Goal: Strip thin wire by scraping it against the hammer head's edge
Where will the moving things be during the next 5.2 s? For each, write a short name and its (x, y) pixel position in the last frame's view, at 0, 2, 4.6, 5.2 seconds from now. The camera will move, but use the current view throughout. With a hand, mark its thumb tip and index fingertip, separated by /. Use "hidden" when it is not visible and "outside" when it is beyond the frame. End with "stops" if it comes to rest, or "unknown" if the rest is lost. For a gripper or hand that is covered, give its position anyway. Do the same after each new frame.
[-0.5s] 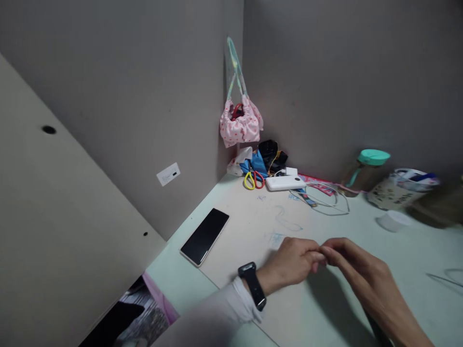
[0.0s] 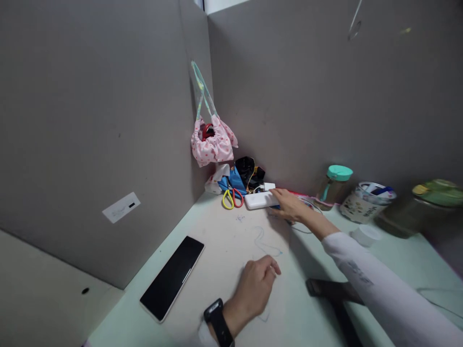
white power bank: (262, 200) outside hidden hidden
short white charging cable: (313, 205) (261, 264) hidden hidden
left hand: (271, 268)/(281, 274) (190, 291)/(185, 302) unknown
right hand: (268, 206)/(266, 195) (255, 207)/(258, 202) unknown

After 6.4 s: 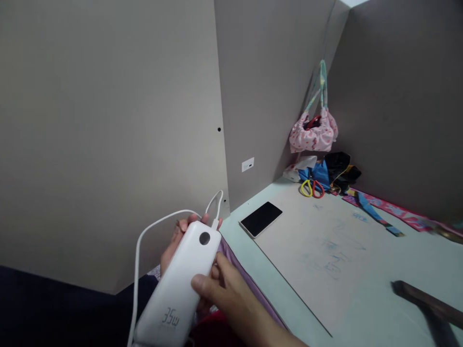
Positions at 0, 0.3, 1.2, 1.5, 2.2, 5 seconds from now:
white power bank: (179, 286) (183, 286) (250, 296) (268, 300) (283, 269) outside
short white charging cable: (159, 221) (156, 223) (191, 230) (187, 227) (189, 241) hidden
left hand: (183, 225)/(187, 234) (181, 224)/(182, 234) (199, 219)/(200, 225) (194, 216)/(197, 223) (195, 215)/(195, 219) outside
right hand: (190, 279)/(192, 259) (192, 281)/(190, 247) (254, 271)/(238, 271) (265, 271)/(246, 274) (282, 234)/(251, 251) unknown

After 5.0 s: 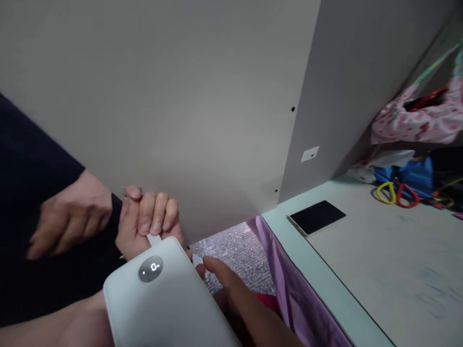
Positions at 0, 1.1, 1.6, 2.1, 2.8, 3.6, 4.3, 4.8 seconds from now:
short thin wire: hidden hidden hidden hidden (454, 325) outside outside outside

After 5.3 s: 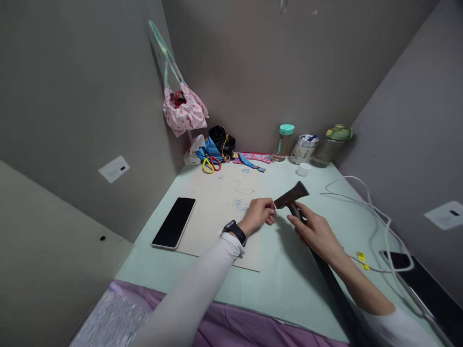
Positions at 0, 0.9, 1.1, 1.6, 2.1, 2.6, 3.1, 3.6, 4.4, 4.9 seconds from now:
black-handled hammer: (291, 199) (288, 208) (286, 208) (286, 206) (296, 207) (304, 206) (298, 206) (301, 211) (283, 206) (278, 206)
short thin wire: (275, 207) (276, 212) (275, 212) (273, 210) (279, 210) (277, 211) (275, 210) (271, 209) (249, 210) (248, 209)
left hand: (273, 213)/(275, 213) (276, 215)/(279, 216) (275, 213)/(279, 215) (275, 213)/(279, 214) (275, 212)/(280, 214) (275, 211)/(278, 215) (272, 211)/(278, 216) (269, 208)/(272, 207) (246, 209)/(251, 212) (245, 208)/(248, 212)
right hand: (288, 215)/(289, 211) (287, 216)/(289, 215) (287, 217)/(290, 213) (288, 216)/(291, 212) (287, 214)/(289, 218) (295, 218)/(300, 219) (290, 217)/(292, 213) (293, 221)/(294, 219) (277, 218)/(278, 219) (285, 219)/(292, 224)

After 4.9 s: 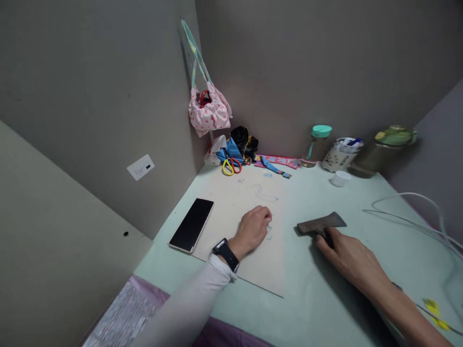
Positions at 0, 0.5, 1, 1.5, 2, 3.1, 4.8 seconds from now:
black-handled hammer: (320, 226) (309, 224) (310, 248) stops
cardboard sheet with blue scribbles: (244, 207) (244, 207) (244, 207) (244, 215) (244, 213) (253, 242) (240, 204)
short thin wire: (271, 218) (227, 237) (205, 244) (214, 253) (211, 247) (194, 240) (196, 202)
left hand: (267, 217)/(271, 221) (222, 230)/(226, 238) (201, 242)/(207, 244) (207, 249)/(213, 254) (202, 243)/(214, 239) (189, 238)/(196, 238) (201, 200)/(193, 205)
right hand: (317, 235)/(326, 243) (316, 238)/(324, 247) (295, 242)/(292, 233) (280, 240)/(279, 219) (230, 225)/(228, 209) (243, 278)/(248, 240) (294, 185)/(293, 184)

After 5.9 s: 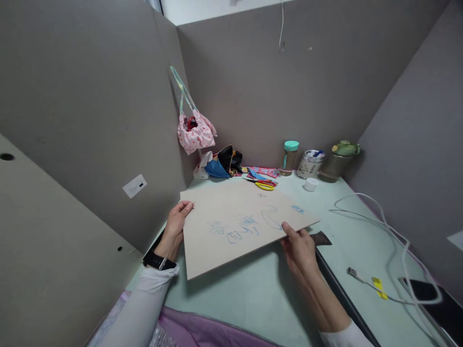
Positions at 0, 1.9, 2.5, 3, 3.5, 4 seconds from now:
black-handled hammer: (318, 240) (318, 240) (318, 240) (312, 243) (310, 244) (307, 236)
cardboard sheet with blue scribbles: (237, 217) (254, 194) (261, 198) stops
short thin wire: (193, 204) hidden (237, 196) (242, 193) (258, 218) (261, 224)
left hand: (198, 202)/(192, 205) (223, 177)/(221, 178) (236, 194)/(239, 196) (240, 194)/(240, 195) (257, 219)/(256, 219) (260, 227)/(258, 228)
right hand: (281, 220)/(288, 222) (266, 214)/(272, 209) (273, 222)/(274, 219) (315, 261)/(317, 256) (316, 256)/(316, 252) (263, 223)/(264, 232)

